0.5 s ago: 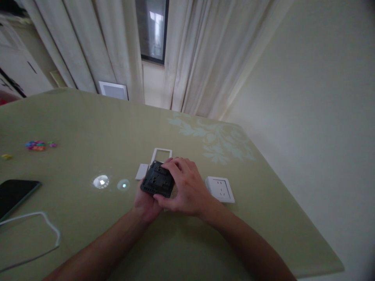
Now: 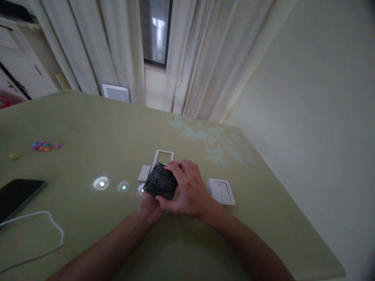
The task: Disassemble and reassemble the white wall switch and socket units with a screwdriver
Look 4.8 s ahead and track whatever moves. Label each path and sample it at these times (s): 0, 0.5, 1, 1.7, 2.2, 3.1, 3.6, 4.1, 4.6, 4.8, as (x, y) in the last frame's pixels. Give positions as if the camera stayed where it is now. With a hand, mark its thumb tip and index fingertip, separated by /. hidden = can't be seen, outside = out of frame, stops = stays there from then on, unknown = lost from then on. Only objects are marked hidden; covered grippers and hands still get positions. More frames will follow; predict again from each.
black switch mechanism: (161, 181) (171, 170) (200, 189) (202, 188) (204, 188) (143, 154) (136, 153) stops
white switch back box: (181, 199) (181, 199) (181, 199) (181, 199) (181, 199) (181, 199) (181, 199) (181, 199) (183, 197) (177, 178)
green-handled screwdriver: (201, 196) (201, 196) (201, 196) (201, 196) (201, 196) (201, 196) (196, 190) (201, 181) (248, 178) (233, 175)
right hand: (158, 198)/(164, 169) (167, 187)/(175, 157) (192, 202)/(202, 174) (192, 200)/(200, 176) (195, 200)/(201, 175) (202, 184)/(205, 170) (196, 185)/(199, 183) (200, 184)/(203, 181) (251, 167)/(239, 168) (222, 174)/(227, 178)

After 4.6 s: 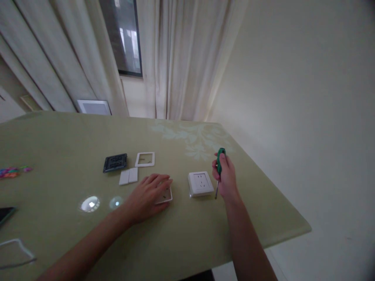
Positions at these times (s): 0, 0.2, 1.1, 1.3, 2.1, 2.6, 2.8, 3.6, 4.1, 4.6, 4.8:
white switch back box: (163, 193) (157, 177) (140, 173) stops
green-handled screwdriver: (220, 164) (210, 164) (190, 175) (187, 176) (172, 147) (183, 145) (179, 145) (177, 152) (179, 150) (181, 152) (182, 151)
white socket with dark rim: (200, 183) (201, 182) (177, 194) (177, 195) (173, 196) (172, 194) (171, 193) stops
white socket cover frame: (200, 183) (201, 182) (178, 194) (177, 190) (169, 156) stops
left hand: (168, 199)/(174, 182) (161, 185)/(167, 171) (178, 203)/(180, 181) (180, 205)/(181, 181) (175, 210)/(177, 184) (174, 206)/(177, 183) stops
right hand: (220, 154)/(214, 157) (200, 166)/(206, 168) (183, 182)/(185, 181) (180, 183)/(184, 183) (171, 149)/(174, 147) (197, 136)/(186, 155) (192, 138)/(183, 162) (191, 149)/(184, 173) (197, 143)/(188, 168) (202, 141)/(189, 167) (202, 140)/(190, 167)

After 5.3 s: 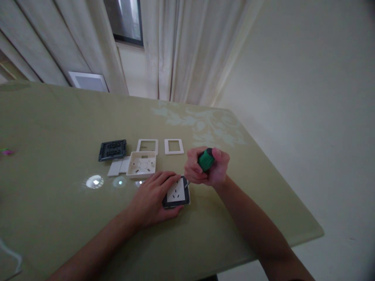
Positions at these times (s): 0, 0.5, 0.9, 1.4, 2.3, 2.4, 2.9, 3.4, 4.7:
green-handled screwdriver: (205, 161) (201, 167) (200, 170) (205, 169) (200, 172) (200, 170) (198, 172) (203, 173) (202, 168)
left hand: (177, 203)/(181, 178) (178, 202)/(181, 178) (178, 203)/(181, 179) (177, 202)/(180, 177) (176, 202)/(180, 179) (176, 201)/(180, 179) (176, 201)/(180, 178) (176, 202)/(180, 179) (188, 181)/(186, 188)
right hand: (217, 143)/(201, 169) (191, 161)/(197, 168) (192, 169)/(193, 167) (196, 162)/(200, 164) (189, 173)/(193, 171) (189, 170)/(194, 168) (194, 165)/(192, 165) (194, 168)/(198, 170) (185, 172)/(189, 164)

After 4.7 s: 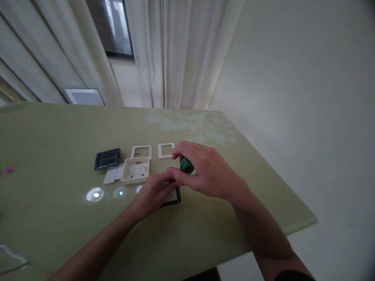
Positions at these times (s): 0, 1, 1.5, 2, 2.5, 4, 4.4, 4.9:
green-handled screwdriver: (186, 165) (175, 162) (183, 155) (172, 164) (171, 164) (169, 170) (169, 172) (172, 168)
left hand: (179, 181)/(178, 187) (178, 177)/(172, 175) (171, 202)/(169, 178) (175, 205)/(170, 180) stops
right hand: (171, 170)/(174, 162) (163, 170)/(169, 158) (169, 159)/(175, 150) (160, 169)/(164, 161) (161, 169)/(163, 162) (164, 171)/(165, 168) (163, 172)/(162, 169) (164, 170)/(165, 165)

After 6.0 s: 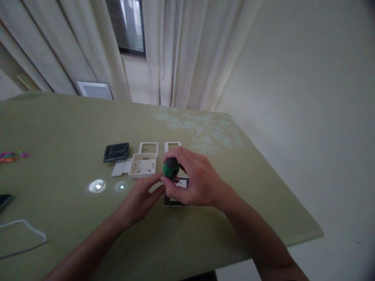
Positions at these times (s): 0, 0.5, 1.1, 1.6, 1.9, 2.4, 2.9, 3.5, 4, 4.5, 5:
green-handled screwdriver: (171, 168) (180, 167) (178, 165) (180, 170) (180, 165) (200, 159) (196, 159) (195, 160) (188, 178) (195, 174) (195, 167)
left hand: (170, 183)/(172, 185) (175, 183)/(171, 182) (171, 179)/(171, 179) (174, 177)/(173, 184) (172, 182)/(171, 188) (176, 207)/(178, 177) (171, 208)/(175, 182) (172, 207)/(175, 182) (174, 206)/(176, 185) (174, 206)/(175, 182) (174, 206)/(175, 181)
right hand: (165, 180)/(162, 165) (163, 177)/(168, 155) (161, 175)/(166, 152) (160, 178)/(164, 155) (160, 174)/(165, 155) (180, 156)/(186, 153) (177, 159)/(181, 156) (178, 159)/(180, 158) (172, 181)/(174, 179) (186, 176)/(185, 172) (187, 169)/(188, 164)

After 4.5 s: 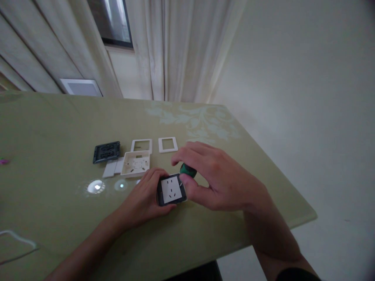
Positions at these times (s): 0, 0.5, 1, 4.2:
green-handled screwdriver: (187, 170) (188, 162) (190, 164) hidden
white socket with dark rim: (171, 190) (171, 190) (173, 192) (147, 171)
left hand: (171, 202)/(170, 178) (171, 202)/(171, 177) (178, 188)/(180, 181) (137, 165)/(151, 154)
right hand: (178, 173)/(178, 169) (179, 166)/(181, 160) (180, 167)/(174, 159) (181, 197)/(178, 199)

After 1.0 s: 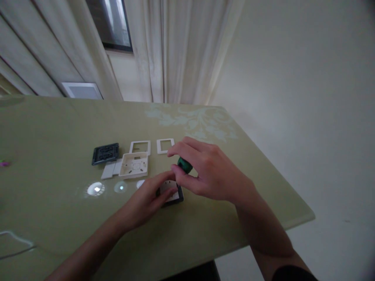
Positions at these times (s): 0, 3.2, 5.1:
white socket with dark rim: (169, 192) (144, 172) (135, 173)
left hand: (175, 188)/(177, 181) (135, 166)/(149, 156) unknown
right hand: (175, 167)/(169, 159) (173, 195)/(171, 198) (148, 180)/(153, 178)

